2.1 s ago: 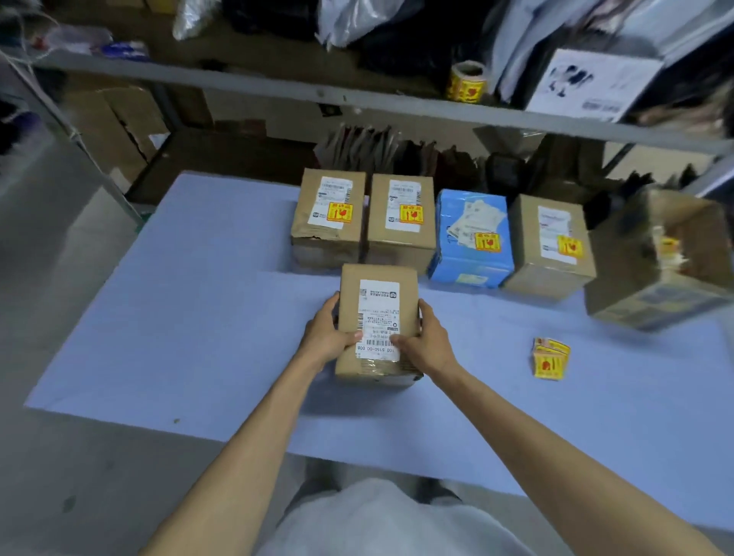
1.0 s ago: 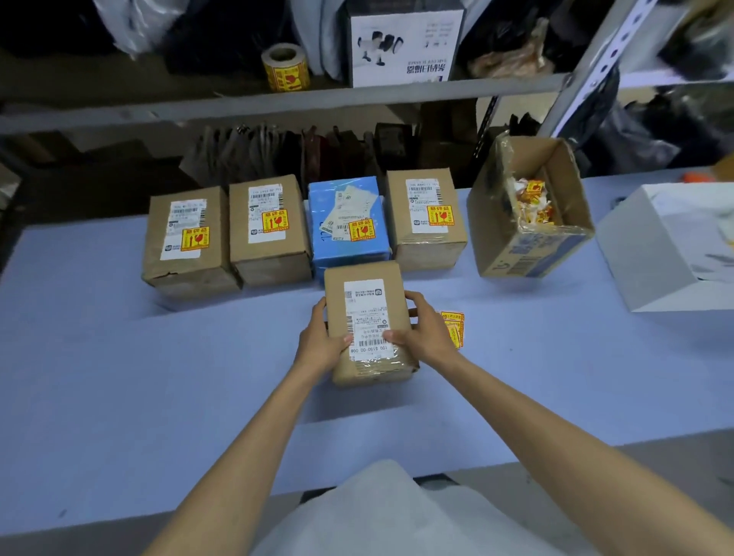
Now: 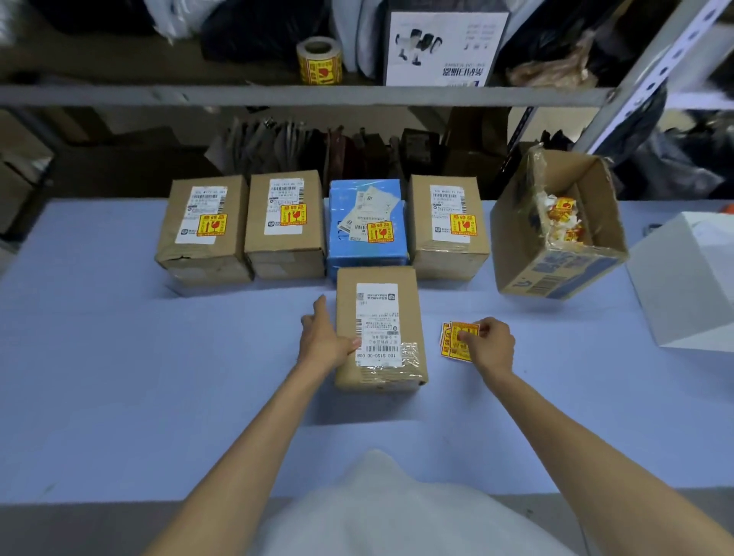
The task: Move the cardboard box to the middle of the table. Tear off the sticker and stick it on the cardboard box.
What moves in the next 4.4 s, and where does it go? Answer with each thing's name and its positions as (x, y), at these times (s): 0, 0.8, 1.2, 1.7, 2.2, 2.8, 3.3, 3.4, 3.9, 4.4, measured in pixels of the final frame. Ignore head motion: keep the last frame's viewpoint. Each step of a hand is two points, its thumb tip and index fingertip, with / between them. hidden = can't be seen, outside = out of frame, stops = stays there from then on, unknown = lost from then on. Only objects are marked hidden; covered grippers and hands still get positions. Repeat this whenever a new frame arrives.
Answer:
yellow and red fragile sticker: (461, 339) (390, 294) (383, 280) (395, 297) (399, 301) (401, 302) (402, 299) (402, 297) (385, 289) (387, 287)
left hand: (358, 339)/(327, 294) (376, 284)/(375, 279) (387, 301)/(381, 293) (375, 287)/(372, 284) (380, 296)/(380, 298) (381, 301)/(383, 307) (380, 298)/(381, 302) (380, 298)/(381, 302) (381, 287)/(389, 294) (384, 284)/(391, 291)
right hand: (461, 332)/(471, 330) (396, 288)/(396, 282) (396, 282)/(399, 279) (397, 284)/(396, 275) (400, 288)/(399, 274) (403, 290)/(398, 276) (405, 286)/(399, 273) (404, 286)/(400, 272) (389, 288)/(385, 289) (394, 285)/(386, 284)

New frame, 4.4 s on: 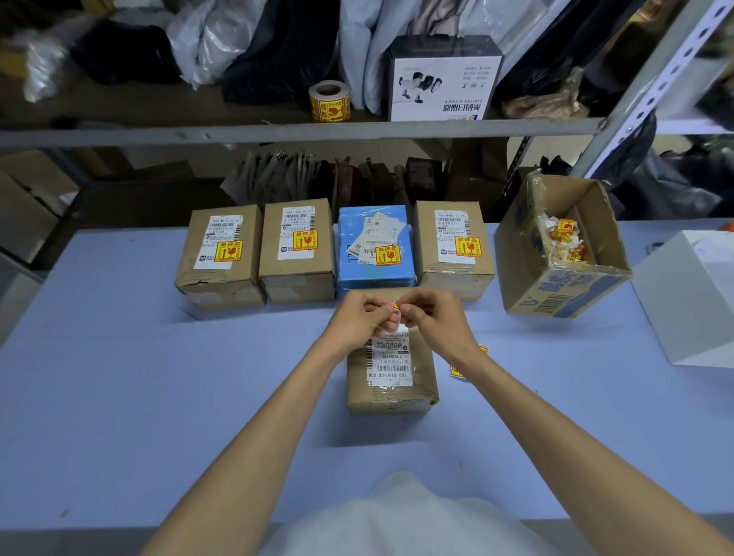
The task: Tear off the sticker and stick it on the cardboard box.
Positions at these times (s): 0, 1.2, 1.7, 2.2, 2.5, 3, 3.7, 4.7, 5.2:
yellow and red fragile sticker: (396, 308) hidden hidden (392, 301) (392, 303) (391, 298) (388, 294) (402, 290) (406, 295)
white sticker backing paper: hidden hidden hidden (392, 301) (392, 303) (391, 298) (388, 294) (402, 290) (406, 295)
left hand: (394, 305)/(400, 311) (394, 303)/(396, 306) (401, 293)/(394, 305) (386, 289)/(392, 301) (391, 290)/(392, 301) (385, 287)/(387, 295) (383, 287)/(384, 294) (363, 303)/(381, 284) (414, 306)/(404, 302)
right hand: (403, 305)/(396, 305) (395, 302)/(393, 305) (399, 299)/(394, 304) (405, 299)/(398, 305) (401, 297)/(392, 306) (397, 296)/(400, 301) (403, 292)/(401, 296) (413, 287)/(410, 291) (416, 297)/(412, 302)

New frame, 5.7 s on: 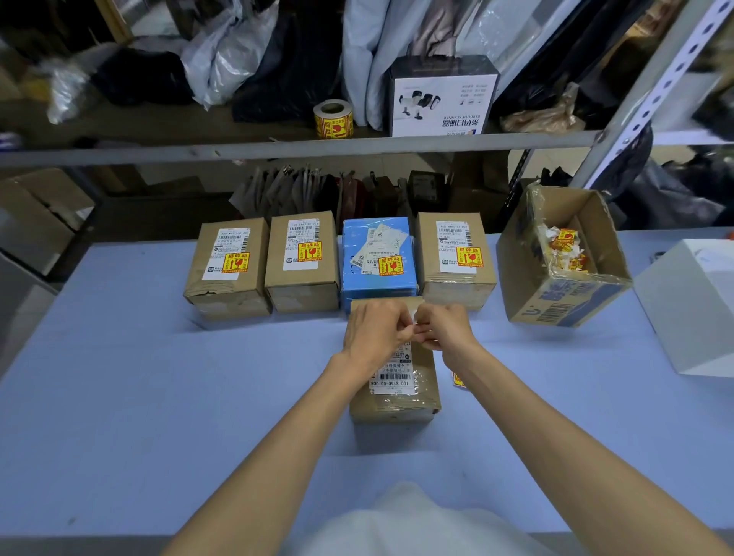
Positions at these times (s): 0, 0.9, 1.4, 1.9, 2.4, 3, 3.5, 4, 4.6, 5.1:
yellow and red fragile sticker: (406, 304) (407, 304) (407, 303) (408, 303) (412, 308) (405, 329) (402, 343) (412, 335) (411, 338) (407, 346)
left hand: (416, 322)/(412, 319) (414, 303)/(401, 305) (417, 306)/(414, 308) (400, 289)/(398, 307) (373, 297)/(362, 290) (401, 312)/(396, 319) (395, 323)/(391, 329) (396, 319)/(393, 322) (399, 328)/(396, 330) (394, 340)/(396, 343)
right hand: (418, 320)/(418, 323) (412, 303)/(409, 302) (414, 302)/(408, 295) (417, 302)/(422, 289) (418, 308)/(434, 293) (412, 317)/(425, 302) (410, 332)/(423, 317) (420, 325)/(433, 314) (416, 331)/(434, 316) (425, 345)/(431, 337)

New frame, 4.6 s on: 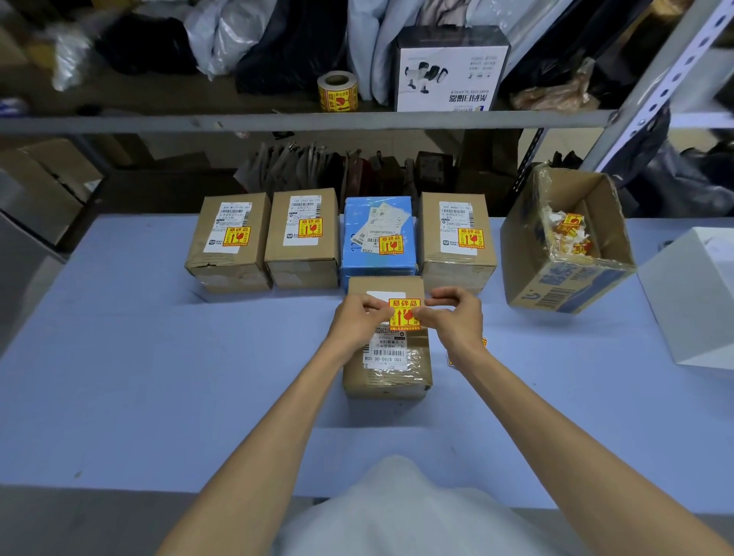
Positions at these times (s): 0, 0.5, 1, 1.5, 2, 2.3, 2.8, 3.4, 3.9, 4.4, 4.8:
yellow and red fragile sticker: (405, 314) (401, 322) (402, 337) (404, 346) stops
white sticker backing paper: hidden hidden hidden hidden hidden hidden hidden hidden (376, 283) (403, 273) (425, 244)
left hand: (394, 305)/(391, 307) (389, 316)/(391, 320) (390, 334)/(386, 330) (393, 340)/(379, 331) (393, 340)/(376, 333) (393, 324)/(373, 330) (400, 347)/(389, 338) (401, 357)/(396, 341) (385, 287)/(381, 285) (397, 277)/(405, 277) (423, 239)/(429, 251)
right hand: (410, 308)/(430, 294) (420, 323)/(427, 316) (418, 335)/(427, 326) (425, 346)/(430, 338) (424, 347)/(429, 340) (411, 329)/(433, 333) (411, 337)/(429, 327) (413, 353)/(411, 339) (381, 302)/(384, 288) (411, 279)/(406, 270) (423, 245)/(424, 241)

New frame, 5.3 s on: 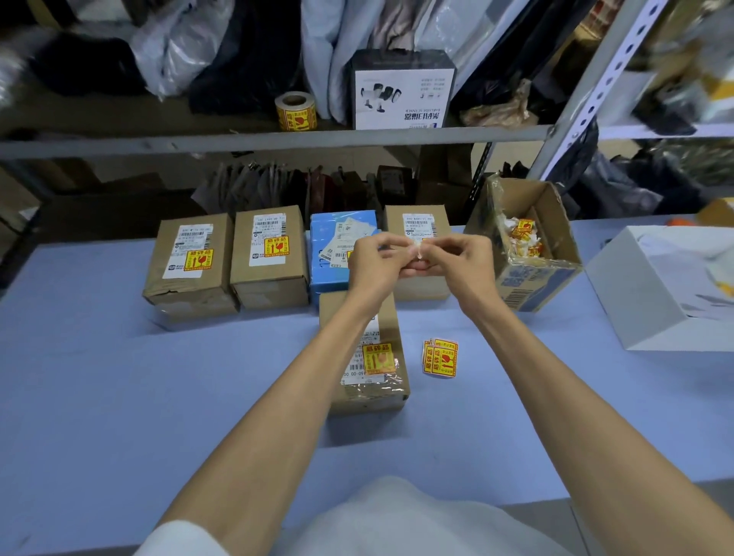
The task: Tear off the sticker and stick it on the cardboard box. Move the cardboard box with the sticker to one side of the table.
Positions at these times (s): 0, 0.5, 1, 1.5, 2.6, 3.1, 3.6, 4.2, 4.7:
brown cardboard box with white shipping label: (366, 352) (366, 352) (366, 352) (366, 352) (366, 352) (366, 352) (366, 352) (359, 349) (186, 409)
yellow and red fragile sticker: (378, 359) (378, 359) (378, 359) (378, 359) (378, 359) (378, 359) (378, 359) (377, 358) (202, 414)
white sticker backing paper: (419, 253) (442, 267) (518, 255) (527, 318) (495, 317) hidden hidden hidden hidden
left hand: (414, 249)/(413, 246) (444, 256)/(445, 255) (521, 245)/(526, 245) (529, 221)/(528, 214) (491, 323)/(493, 316) (519, 246)/(515, 237) (412, 284)/(412, 274) (338, 374)/(321, 342) (157, 437)/(134, 405)
right hand: (424, 251)/(418, 249) (448, 257)/(446, 256) (531, 247)/(537, 247) (554, 223)/(548, 221) (527, 352)/(521, 352) (556, 233)/(556, 229) (462, 280)/(461, 271) (377, 369)/(394, 328) (199, 426)/(217, 371)

